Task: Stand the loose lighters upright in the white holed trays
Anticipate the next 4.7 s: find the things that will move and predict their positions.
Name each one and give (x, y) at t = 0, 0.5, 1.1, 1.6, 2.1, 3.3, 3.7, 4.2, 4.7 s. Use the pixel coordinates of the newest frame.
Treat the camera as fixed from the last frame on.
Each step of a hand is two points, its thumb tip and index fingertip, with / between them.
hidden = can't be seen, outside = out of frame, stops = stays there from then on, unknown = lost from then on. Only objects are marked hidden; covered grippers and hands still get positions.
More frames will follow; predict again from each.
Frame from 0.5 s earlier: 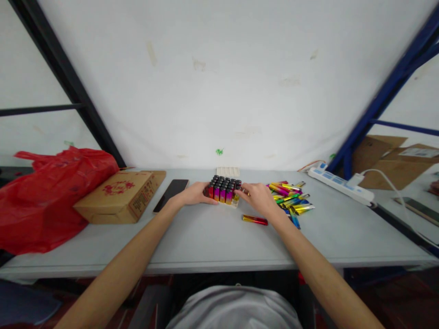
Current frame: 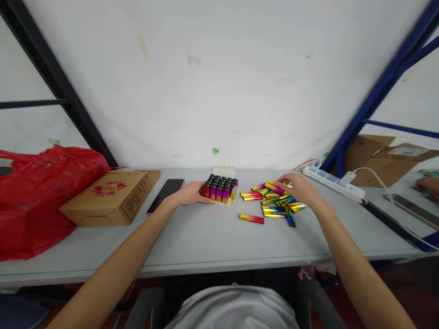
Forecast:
blue and gold lighter: hidden hidden (292, 194) (259, 160) hidden (240, 192) (233, 196) stops
right hand: (276, 183)/(277, 185) (283, 190)/(277, 189) (285, 198)/(284, 196) (260, 154)/(258, 158) unknown

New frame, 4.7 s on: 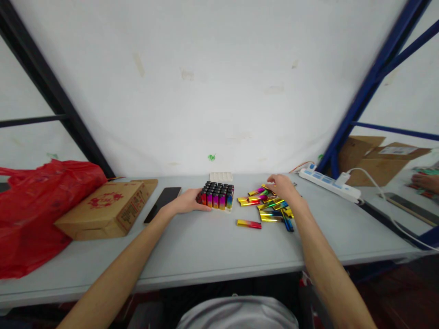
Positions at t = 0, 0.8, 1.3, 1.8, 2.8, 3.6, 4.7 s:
red and gold lighter: (268, 187) (250, 179) (240, 193) (240, 200) (236, 205) (231, 204) (229, 203)
right hand: (266, 185)/(266, 184) (249, 178)/(248, 178) (235, 184)/(239, 195) (235, 187)/(241, 202) (229, 197)/(235, 201) (228, 204)/(233, 204) (235, 184)/(234, 183)

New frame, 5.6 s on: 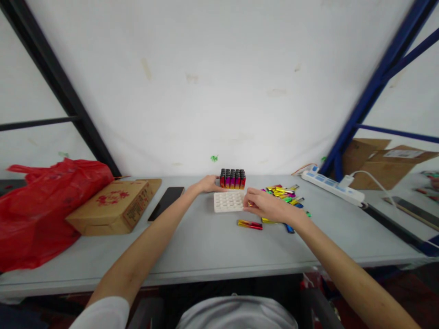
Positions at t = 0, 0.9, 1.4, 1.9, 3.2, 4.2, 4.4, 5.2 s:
red and gold lighter: (250, 225) (251, 220) (244, 183) (240, 191) (227, 194) (221, 193) stops
magenta and gold lighter: hidden hidden hidden hidden hidden hidden (259, 192) (258, 183)
left hand: (226, 191)/(222, 182) (222, 216)/(221, 205) (224, 218)/(222, 200) (222, 219)/(222, 202) stops
right hand: (244, 208)/(246, 209) (253, 223)/(252, 222) (242, 179)/(241, 182) (237, 179)/(240, 192) (226, 193)/(230, 199) (243, 193)/(241, 194) (257, 192)/(254, 192) (257, 183)/(255, 182)

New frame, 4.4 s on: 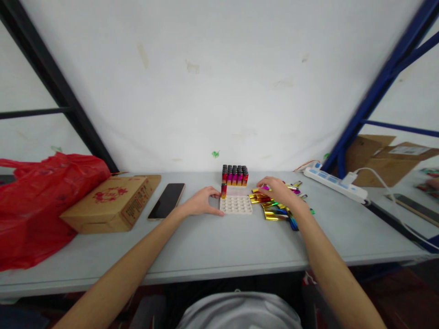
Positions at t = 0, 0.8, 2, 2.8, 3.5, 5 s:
magenta and gold lighter: (261, 189) (261, 180) (245, 194) (233, 196) (224, 193) (223, 193)
right hand: (259, 189)/(256, 189) (259, 179)/(257, 178) (236, 188)/(242, 200) (228, 192)/(235, 199) (222, 198)/(227, 197) (267, 173)/(272, 176)

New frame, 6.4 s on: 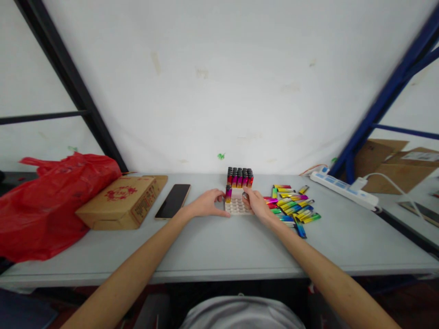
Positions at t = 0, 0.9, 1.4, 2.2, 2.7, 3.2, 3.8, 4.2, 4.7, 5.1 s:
silver and gold lighter: (247, 197) (235, 199) (228, 198) (229, 198) (229, 198) (229, 198) (229, 198) (229, 198) (229, 198) hidden
magenta and gold lighter: hidden hidden (268, 199) (265, 198) (274, 173) (261, 185) (254, 193) (253, 194) (239, 200) (229, 202)
right hand: (243, 186)/(247, 202) (233, 191)/(237, 197) (227, 199)/(231, 200) (271, 201)/(268, 200) (275, 174)/(275, 173) (257, 174)/(254, 181) (245, 187)/(251, 199) (245, 188)/(250, 199) (236, 193)/(241, 201) (230, 201)/(233, 204)

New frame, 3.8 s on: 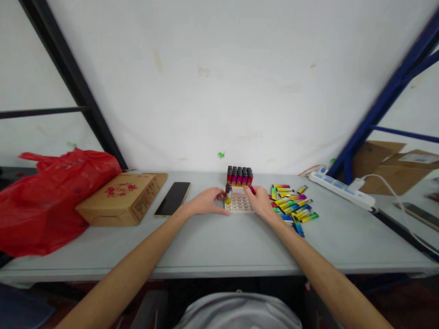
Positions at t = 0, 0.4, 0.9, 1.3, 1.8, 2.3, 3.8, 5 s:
magenta and gold lighter: (253, 192) (253, 192) (239, 198) (228, 201) stops
silver and gold lighter: hidden hidden hidden hidden hidden (287, 189) (249, 195) (232, 202)
right hand: (244, 186)/(250, 198) (245, 187)/(250, 197) (235, 191)/(241, 200) (230, 199)/(233, 203) (260, 182)/(260, 187) (283, 189)/(287, 187) (246, 183)/(252, 199) (231, 197)/(238, 206)

